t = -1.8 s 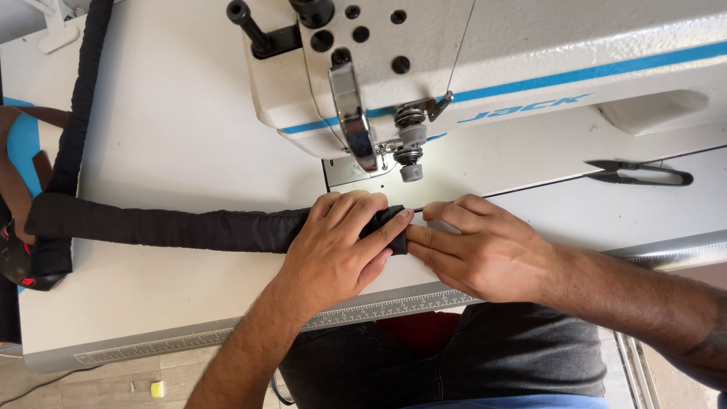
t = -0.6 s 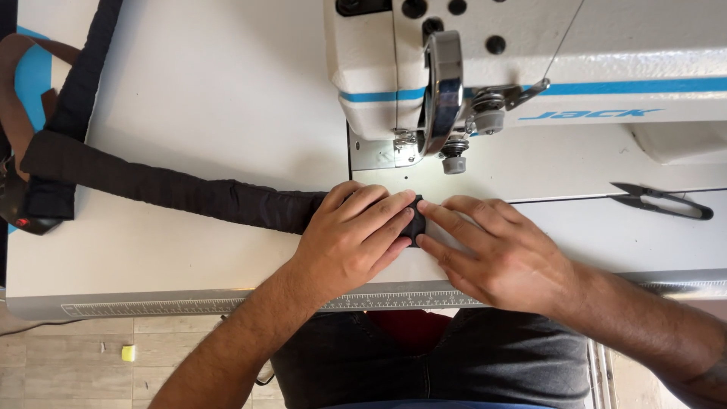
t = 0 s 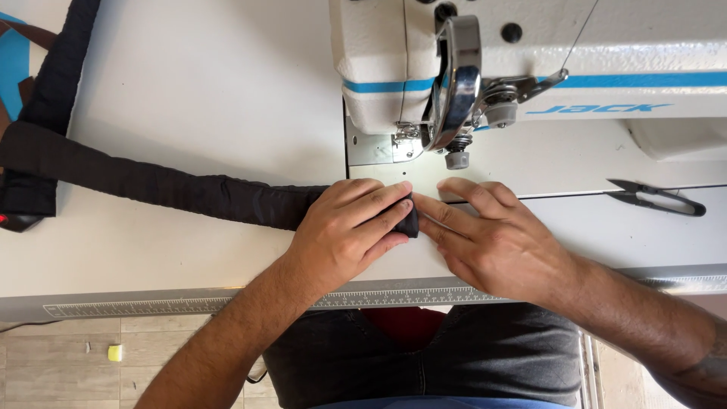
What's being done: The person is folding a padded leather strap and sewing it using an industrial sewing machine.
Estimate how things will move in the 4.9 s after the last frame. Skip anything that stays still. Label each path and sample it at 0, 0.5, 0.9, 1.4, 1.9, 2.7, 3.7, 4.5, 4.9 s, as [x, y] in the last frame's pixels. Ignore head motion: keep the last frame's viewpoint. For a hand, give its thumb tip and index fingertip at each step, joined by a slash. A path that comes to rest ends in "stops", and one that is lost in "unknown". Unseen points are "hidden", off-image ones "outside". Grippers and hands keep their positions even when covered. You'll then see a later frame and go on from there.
black padded strap: [214, 195] [212, 196] [212, 196] [212, 195] [209, 197] [209, 197] [209, 165] [209, 160] [223, 158]
left hand: [411, 231]/[407, 207] [410, 232]/[407, 206] [407, 229]/[407, 206] [406, 229]/[409, 206] [406, 231]/[408, 206] [408, 233]/[402, 206] [392, 176]/[386, 145] [390, 173]/[383, 141] [389, 170]/[390, 139]
right hand: [432, 242]/[418, 219] [431, 249]/[423, 233] [438, 257]/[415, 239] [436, 254]/[423, 237] [434, 258]/[414, 238] [430, 255]/[412, 233] [408, 245]/[406, 180] [410, 244]/[410, 180] [413, 240]/[405, 196]

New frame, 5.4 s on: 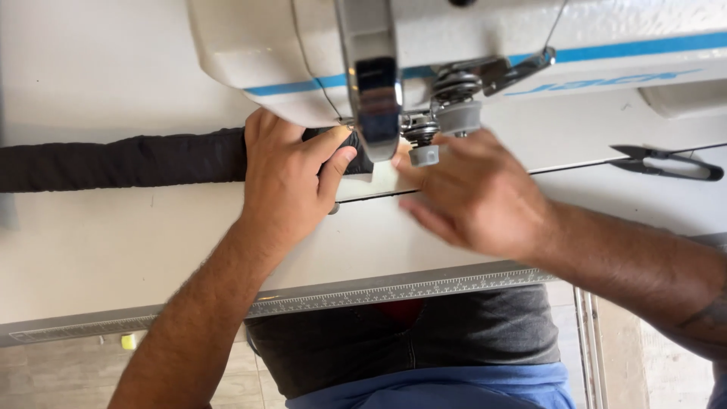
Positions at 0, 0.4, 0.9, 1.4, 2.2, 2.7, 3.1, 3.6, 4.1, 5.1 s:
black thread snips: [668, 164] [668, 164] [652, 161] [506, 167] [432, 158] [390, 153] hidden hidden hidden hidden
left hand: [348, 150]/[343, 141] [333, 155]/[328, 145] [354, 152]/[342, 136] [345, 145]/[355, 154] [332, 155]/[363, 145] [326, 151]/[359, 148] [324, 149]/[363, 147] stops
right hand: [401, 208]/[395, 174] [402, 198]/[383, 167] [650, 178]/[657, 156] [516, 174]/[506, 148] [413, 163]/[439, 172] [415, 157]/[414, 151] [426, 170]/[453, 155] [425, 159]/[437, 142] [414, 145]/[431, 138] [399, 156]/[418, 133]

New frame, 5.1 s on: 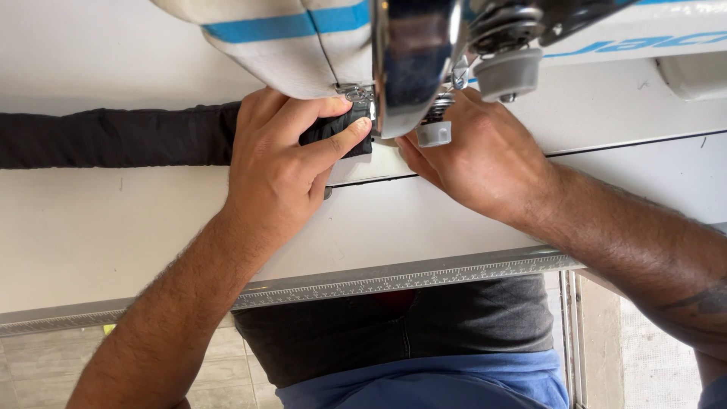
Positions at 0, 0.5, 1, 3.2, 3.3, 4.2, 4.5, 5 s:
black padded strap: [125, 137] [118, 141] [103, 144] [89, 141] [86, 141] [114, 146] stops
black thread snips: hidden [406, 141] hidden [473, 81] [473, 81] hidden hidden hidden
left hand: [322, 125]/[365, 124] [315, 144]/[366, 126] [345, 133]/[346, 135] [333, 155]/[366, 120] [336, 157]/[365, 121] [332, 161]/[368, 124] [330, 155]/[368, 122] [337, 154]/[368, 128]
right hand: [398, 137]/[419, 113] [425, 136]/[431, 124] [397, 174]/[387, 162] unknown

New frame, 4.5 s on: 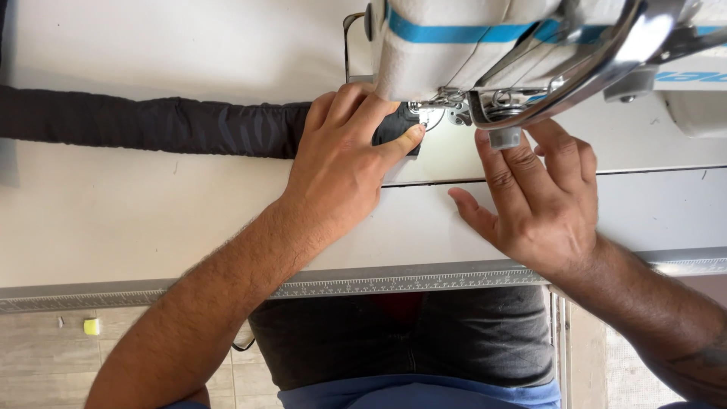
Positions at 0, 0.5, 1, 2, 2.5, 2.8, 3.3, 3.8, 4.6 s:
black padded strap: [187, 125] [191, 126] [192, 128] [194, 126] [192, 123] [190, 116] [198, 109] [198, 110] [192, 102]
left hand: [376, 154]/[419, 125] [385, 153]/[420, 130] [383, 158]/[420, 134] [395, 146]/[399, 128] [386, 132]/[397, 128] [382, 123]/[393, 120] [390, 129]/[396, 113] [390, 125]/[397, 111] [384, 115]/[387, 110]
right hand: [448, 188]/[483, 129] [451, 186]/[484, 131] [459, 190]/[488, 137] [430, 208]/[424, 160] [427, 208]/[415, 154] [429, 201]/[414, 145] [444, 188]/[441, 162] [429, 198]/[423, 147] [432, 193]/[423, 145]

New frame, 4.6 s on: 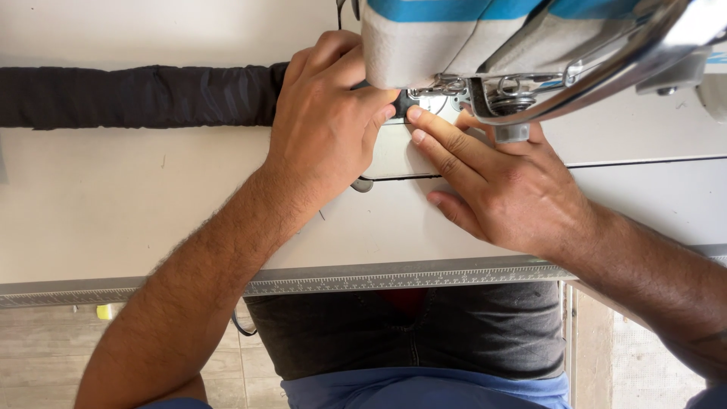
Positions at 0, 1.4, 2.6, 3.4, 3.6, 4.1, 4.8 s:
black padded strap: [170, 97] [125, 134] [413, 286] [402, 259] [403, 256] [395, 246] [403, 230]
left hand: [380, 105]/[382, 100] [255, 131]/[216, 122] [413, 351]/[375, 348] [418, 203]/[400, 138] [420, 213]/[399, 137] [415, 203]/[396, 121] [429, 234]/[393, 140]
right hand: [431, 189]/[422, 138] [476, 125]/[504, 92] [431, 217]/[421, 176] [428, 201]/[424, 184] [428, 201]/[423, 182] [425, 197]/[420, 165] [420, 228]/[420, 200]

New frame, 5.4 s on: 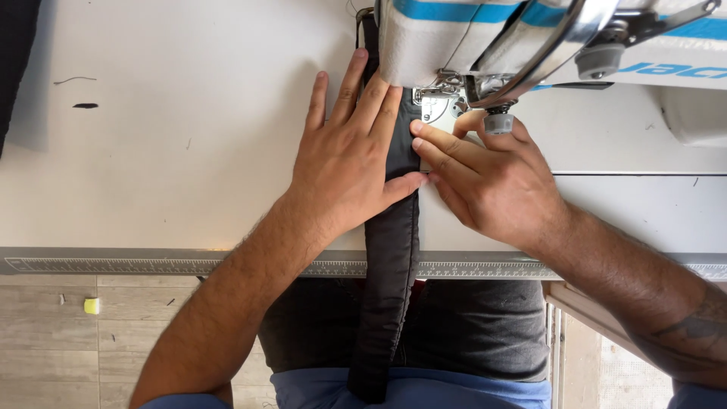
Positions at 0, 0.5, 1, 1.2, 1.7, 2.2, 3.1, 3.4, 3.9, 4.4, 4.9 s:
black padded strap: [393, 222] [397, 223] [397, 206] [395, 195] [398, 197] [399, 197] [400, 229] [399, 222] [404, 204] [402, 202] [402, 192]
left hand: [429, 180]/[395, 85] [426, 241]/[397, 138] [422, 227]/[398, 119] [421, 210]/[396, 97] [417, 214]/[391, 116] [426, 240]/[387, 152] [399, 344]/[363, 287] [398, 301]/[387, 262] [428, 211]/[405, 130] [425, 205]/[396, 123] [426, 191]/[398, 105]
right hand: [425, 167]/[419, 144] [429, 216]/[420, 197] [421, 203]/[420, 179] [423, 185]/[420, 157] [423, 201]/[414, 180] [433, 190]/[433, 179] [410, 297]/[425, 330] [403, 294]/[408, 324] [403, 307]/[413, 326] [420, 215]/[419, 197] [419, 208]/[420, 181]

